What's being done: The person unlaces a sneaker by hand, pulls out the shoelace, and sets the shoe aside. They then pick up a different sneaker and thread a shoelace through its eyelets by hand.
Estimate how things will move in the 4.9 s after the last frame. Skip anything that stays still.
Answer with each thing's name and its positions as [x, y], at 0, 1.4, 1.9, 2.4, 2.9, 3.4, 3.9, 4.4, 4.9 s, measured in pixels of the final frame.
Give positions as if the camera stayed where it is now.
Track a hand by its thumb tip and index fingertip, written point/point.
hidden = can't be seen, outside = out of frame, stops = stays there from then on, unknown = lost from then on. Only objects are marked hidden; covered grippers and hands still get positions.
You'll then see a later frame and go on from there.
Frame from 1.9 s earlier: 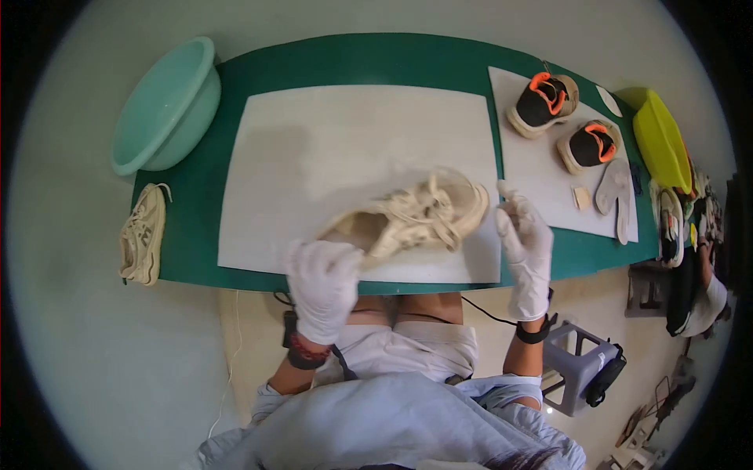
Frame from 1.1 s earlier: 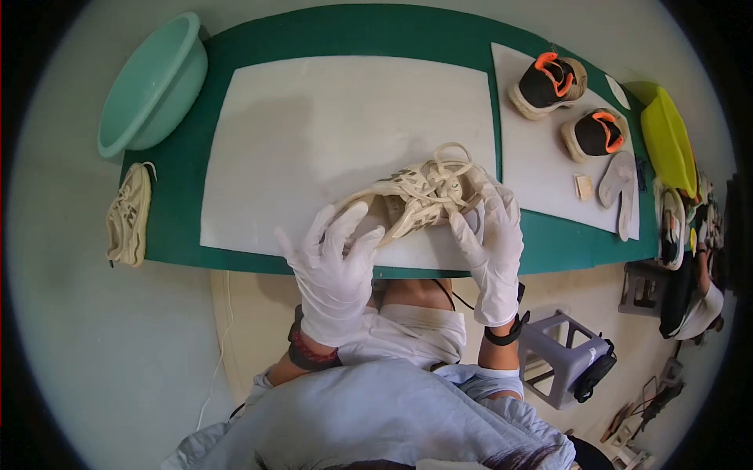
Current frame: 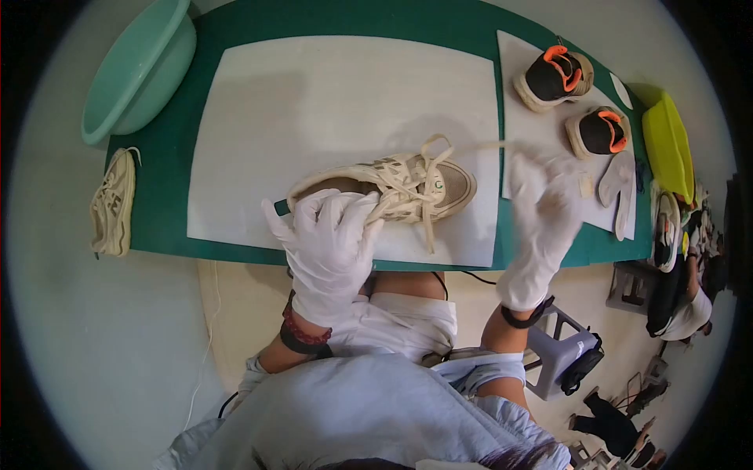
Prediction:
cream sneaker with green heel tab: [386, 193] [416, 191] [420, 195] [383, 189] [382, 187] [371, 187] [364, 200] stops
cream shoelace: [424, 179] [428, 180] [431, 188] [427, 179] [420, 181] [407, 176] [408, 191] [409, 176] [408, 178]
left hand: [371, 222]/[371, 203] [405, 205]/[406, 188] [405, 208]/[408, 189] [384, 221]/[373, 194] [382, 216]/[379, 188] [366, 210]/[352, 183] [368, 234]/[365, 217] [368, 236]/[364, 215] [377, 236]/[357, 212]
right hand: [503, 170]/[523, 143] [430, 230]/[455, 205] [467, 214]/[469, 204] [487, 118]/[469, 116] [498, 156]/[519, 139] [446, 212]/[457, 205] [431, 187]/[454, 192] [517, 97]/[503, 103] [422, 186]/[442, 186]

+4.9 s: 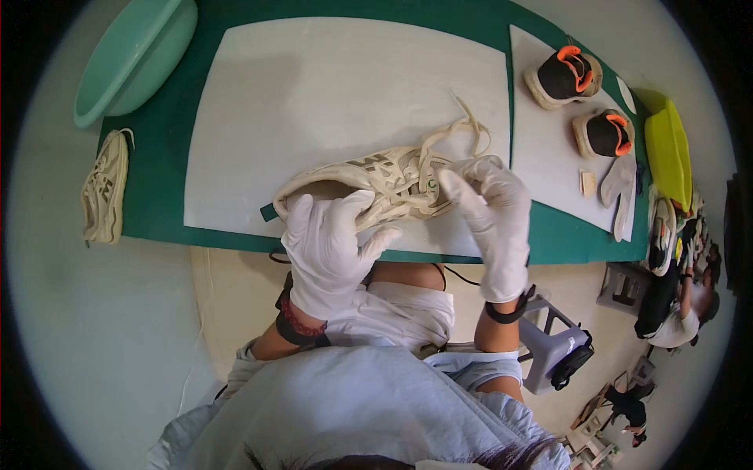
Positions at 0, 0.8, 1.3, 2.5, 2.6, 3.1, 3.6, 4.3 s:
cream shoelace: [421, 168] [417, 171] [421, 174] [414, 181] stops
right hand: [436, 177]/[455, 178] [455, 177]/[462, 179] [527, 179]/[519, 175] [430, 202]/[430, 200] [430, 206]/[430, 204] [423, 219]/[440, 197] [423, 213]/[434, 207] [424, 215]/[434, 197]

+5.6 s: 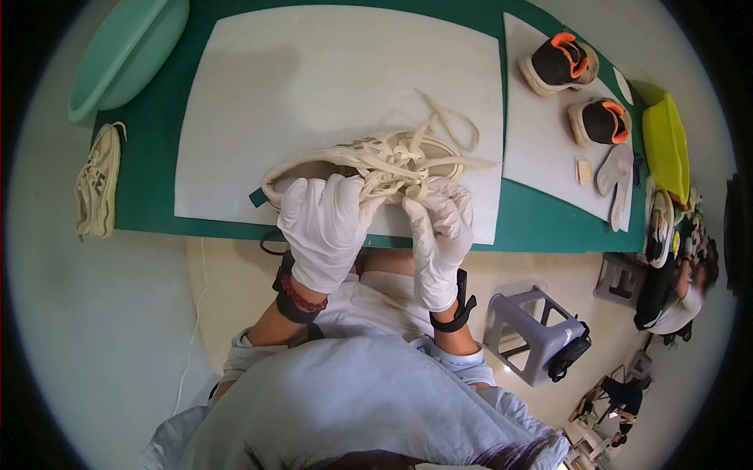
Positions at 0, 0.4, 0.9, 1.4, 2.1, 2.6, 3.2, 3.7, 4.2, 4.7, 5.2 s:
right hand: [404, 204]/[415, 197] [404, 209]/[415, 196] [413, 194]/[423, 181] [412, 203]/[420, 193] [409, 197]/[422, 185] [407, 206]/[416, 195] [417, 197]/[426, 184] [405, 205]/[413, 201] [406, 208]/[412, 201] [409, 216]/[415, 209] [400, 201]/[426, 186]

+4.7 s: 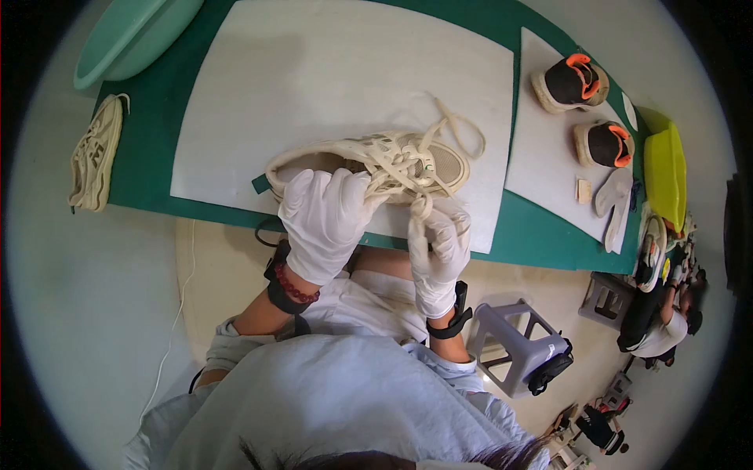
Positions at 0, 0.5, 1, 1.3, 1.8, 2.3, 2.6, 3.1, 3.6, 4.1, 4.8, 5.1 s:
right hand: [410, 218]/[418, 212] [403, 202]/[431, 189] [407, 199]/[418, 201] [403, 202]/[418, 203] [415, 211]/[425, 200] [410, 198]/[420, 196] [407, 201]/[419, 201] [410, 208]/[418, 210] [410, 214]/[417, 218] [417, 197]/[413, 206] [421, 214]/[425, 205] [441, 195]/[472, 160]

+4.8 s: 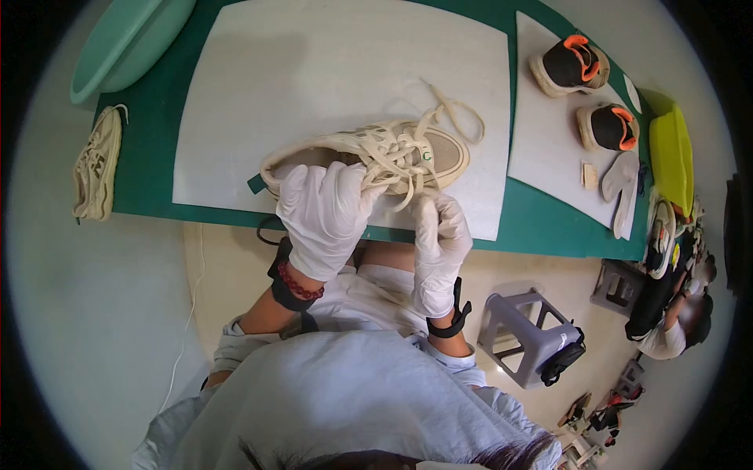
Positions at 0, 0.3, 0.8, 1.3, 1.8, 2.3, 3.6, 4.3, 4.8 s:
right hand: [422, 205]/[426, 196] [441, 185]/[471, 147] [406, 200]/[414, 200] [412, 208]/[419, 218] [416, 190]/[422, 189] [411, 196]/[418, 200] [414, 190]/[417, 187] [412, 193]/[415, 197] [411, 195]/[418, 205]

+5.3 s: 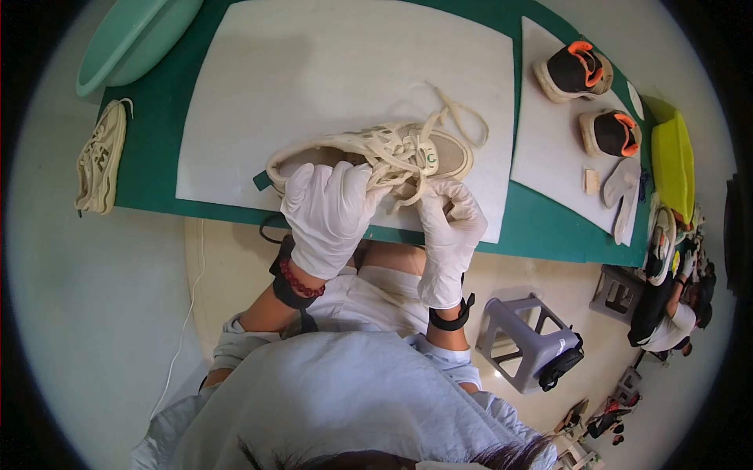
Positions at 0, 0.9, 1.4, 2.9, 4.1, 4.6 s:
cream shoelace: [412, 161] [411, 162] [411, 161] [408, 164] [402, 151] [400, 145]
left hand: [376, 183]/[364, 174] [378, 182]/[363, 176] [380, 183]/[364, 174] [379, 181]/[364, 178] [364, 194]/[362, 177] [364, 189]/[364, 184]
right hand: [422, 189]/[427, 183] [427, 187]/[425, 187] [420, 188]/[421, 187] [485, 195]/[484, 189] [445, 168]/[451, 153] [412, 165]/[417, 139]

